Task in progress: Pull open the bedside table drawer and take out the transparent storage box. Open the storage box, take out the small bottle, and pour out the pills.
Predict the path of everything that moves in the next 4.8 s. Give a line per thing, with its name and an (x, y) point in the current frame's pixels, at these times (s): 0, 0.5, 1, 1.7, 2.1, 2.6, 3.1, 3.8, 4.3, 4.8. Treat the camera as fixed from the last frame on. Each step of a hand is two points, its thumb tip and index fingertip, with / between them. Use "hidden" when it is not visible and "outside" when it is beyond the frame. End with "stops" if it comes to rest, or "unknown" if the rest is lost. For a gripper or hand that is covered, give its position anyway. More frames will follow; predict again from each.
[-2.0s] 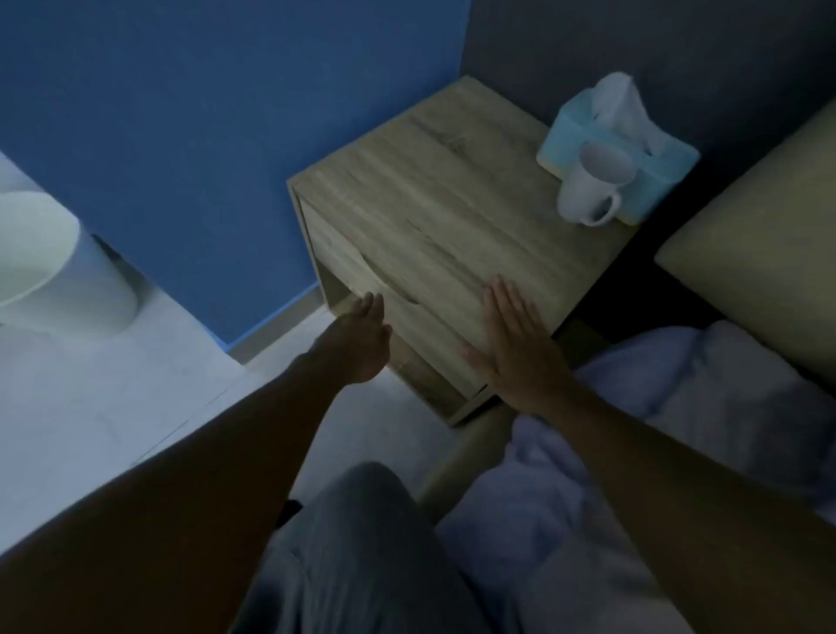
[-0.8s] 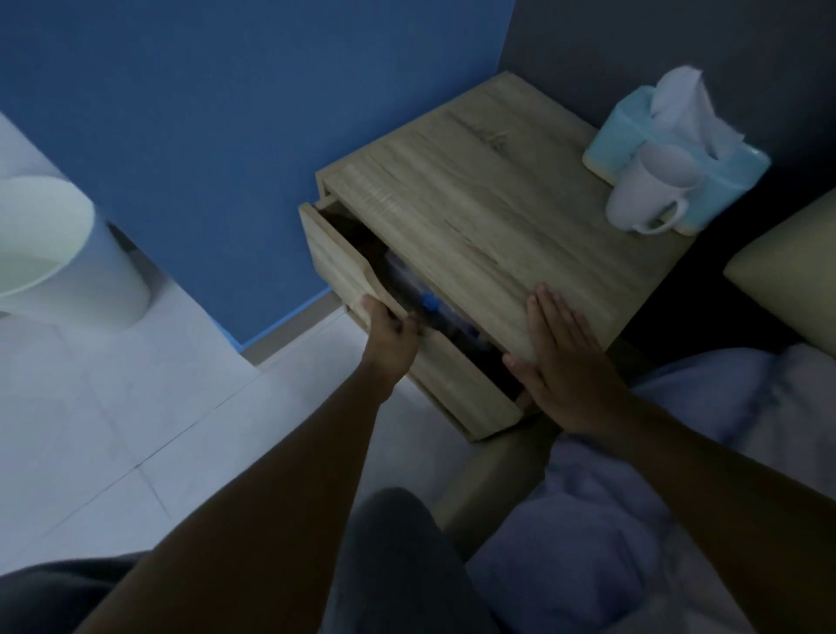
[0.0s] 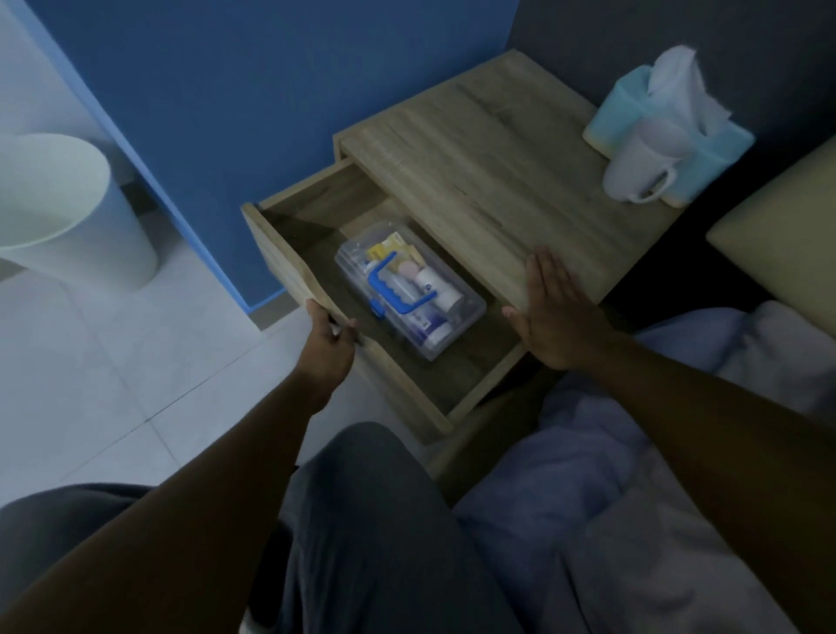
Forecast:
wooden drawer: (379, 298) (371, 302) (395, 308) stops
transparent storage box with blue handle: (410, 289) (410, 289) (410, 289) (394, 298) (381, 255) (422, 115) (430, 121) (424, 107) stops
left hand: (354, 321)/(324, 291) (342, 334)/(306, 300) (359, 272)/(347, 217) (353, 263)/(344, 265) (318, 188)/(300, 191) (356, 50)/(334, 57) (374, 65)/(355, 75) (395, 111)/(384, 135) (378, 139)/(381, 130) (383, 165)/(374, 135)
right hand: (506, 307)/(535, 256) (506, 306)/(537, 257) (426, 328)/(453, 286) (432, 308)/(466, 293) (442, 266)/(463, 255) (478, 118)/(500, 124) (484, 109)/(509, 106) (439, 159)/(494, 92) (433, 175)/(491, 91) (467, 118)/(482, 55)

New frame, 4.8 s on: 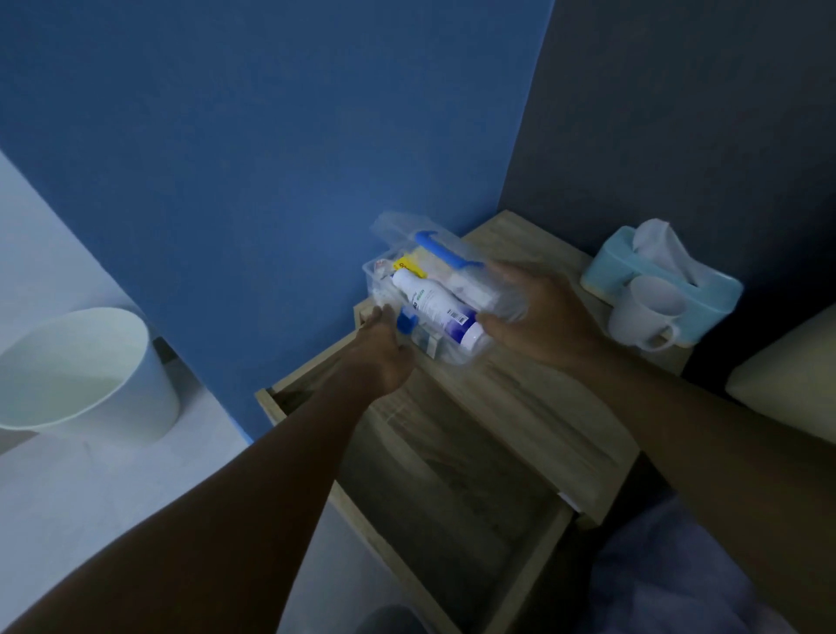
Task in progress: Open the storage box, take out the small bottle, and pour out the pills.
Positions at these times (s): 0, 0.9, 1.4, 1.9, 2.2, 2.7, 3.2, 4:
small clear pill jar: hidden hidden hidden hidden hidden (499, 322) (567, 363) (575, 368)
small pink cap: hidden (437, 275) (432, 274) (436, 266) (453, 254) (522, 318) (605, 365) (619, 370)
left hand: (404, 347)/(394, 316) (406, 325)/(403, 278) (402, 323)/(404, 277) (404, 327)/(403, 279) (403, 331)/(401, 280) (478, 328)/(511, 336) (573, 342)/(616, 351) (584, 366)/(612, 375)
right hand: (481, 316)/(487, 261) (523, 253)/(517, 223) (434, 272)/(436, 278) (436, 272)/(430, 258) (451, 262)/(436, 247) (508, 334)/(496, 294) (589, 371)/(573, 348) (584, 390)/(574, 314)

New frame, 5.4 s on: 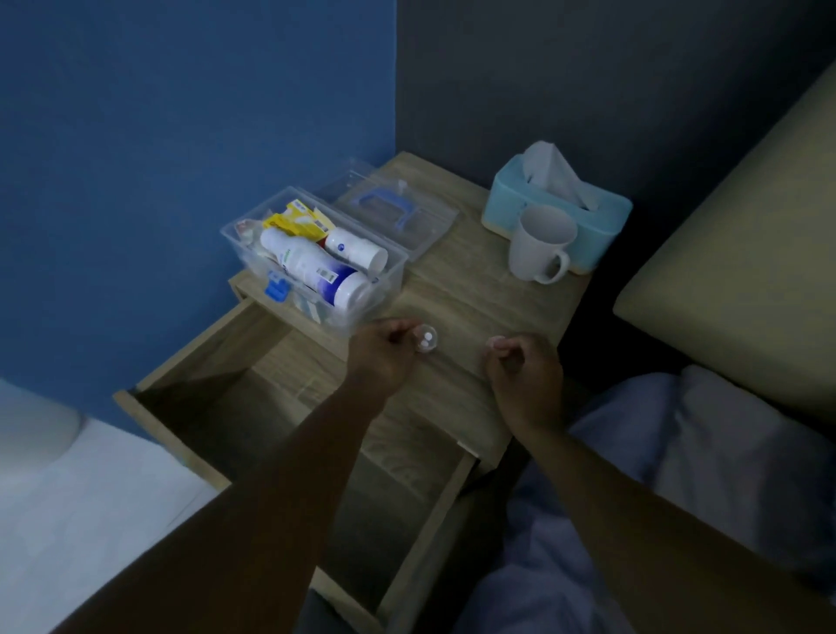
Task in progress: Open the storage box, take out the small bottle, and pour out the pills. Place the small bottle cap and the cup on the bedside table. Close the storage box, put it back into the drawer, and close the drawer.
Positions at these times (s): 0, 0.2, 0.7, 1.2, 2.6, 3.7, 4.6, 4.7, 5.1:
small clear pill jar: (426, 339) (432, 322) (450, 314) stops
white mug: (541, 243) (541, 243) (541, 243) (541, 243) (538, 244) (511, 281) stops
left hand: (423, 326)/(423, 318) (430, 310)/(431, 306) (447, 301)/(449, 302) (435, 325)/(435, 311) (418, 393)/(387, 363) (424, 392)/(395, 346) (306, 338)/(283, 276) (305, 331)/(281, 262) (291, 330)/(286, 260)
right hand: (489, 354)/(497, 355) (489, 351)/(500, 337) (487, 348)/(502, 327) (487, 348)/(505, 310) (513, 233)/(565, 220) (488, 287)/(531, 255) (407, 259)/(424, 236) (405, 245)/(427, 247) (414, 205)/(402, 218)

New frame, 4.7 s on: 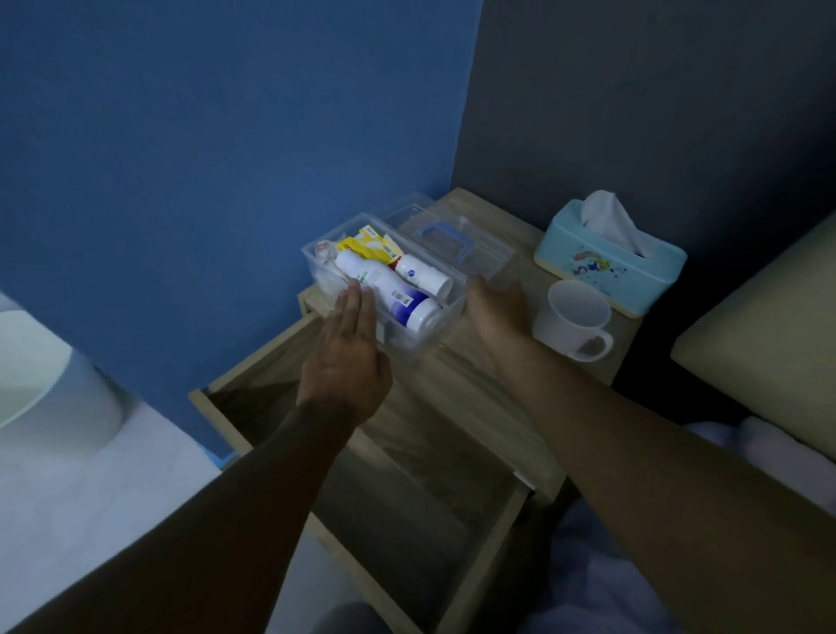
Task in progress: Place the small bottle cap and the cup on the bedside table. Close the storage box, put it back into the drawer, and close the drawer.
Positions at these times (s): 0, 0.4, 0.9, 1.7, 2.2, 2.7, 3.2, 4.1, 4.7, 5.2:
transparent storage box with blue handle: (385, 282) (387, 278) (384, 278) (382, 270) (383, 271) (384, 270) (384, 269) (378, 307) (353, 435) (373, 449)
left hand: (378, 349)/(364, 283) (362, 347)/(366, 281) (356, 355)/(366, 281) (354, 355)/(340, 328) (354, 301)/(348, 294) (383, 327)/(338, 281) (348, 298)/(325, 260) (313, 258)/(309, 265) (270, 381)/(254, 389) (313, 409)/(311, 408)
right hand: (476, 276)/(492, 280) (486, 240)/(470, 251) (448, 207)/(455, 194) (401, 312)/(400, 280) (402, 310)/(400, 278) (402, 309)/(400, 278) (407, 297)/(406, 269) (447, 316)/(466, 311) (427, 452)/(443, 437) (430, 470)/(443, 458)

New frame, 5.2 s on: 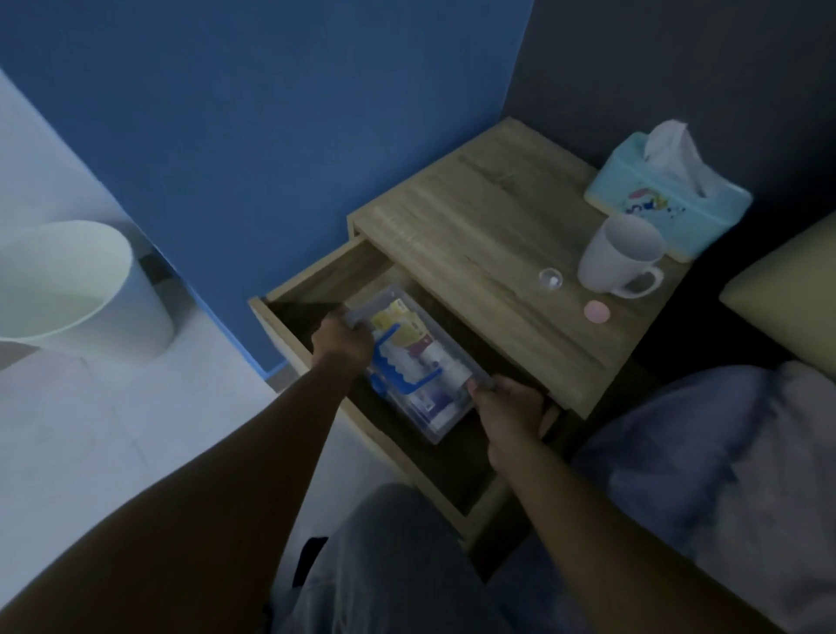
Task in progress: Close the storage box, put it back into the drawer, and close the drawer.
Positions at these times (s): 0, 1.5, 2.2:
wooden drawer: (398, 382) (397, 374) (414, 351)
left hand: (363, 321)/(360, 321) (351, 393)/(319, 376) (395, 356)/(361, 344)
right hand: (470, 383)/(480, 376) (533, 384)/(542, 339) (543, 391)/(543, 354)

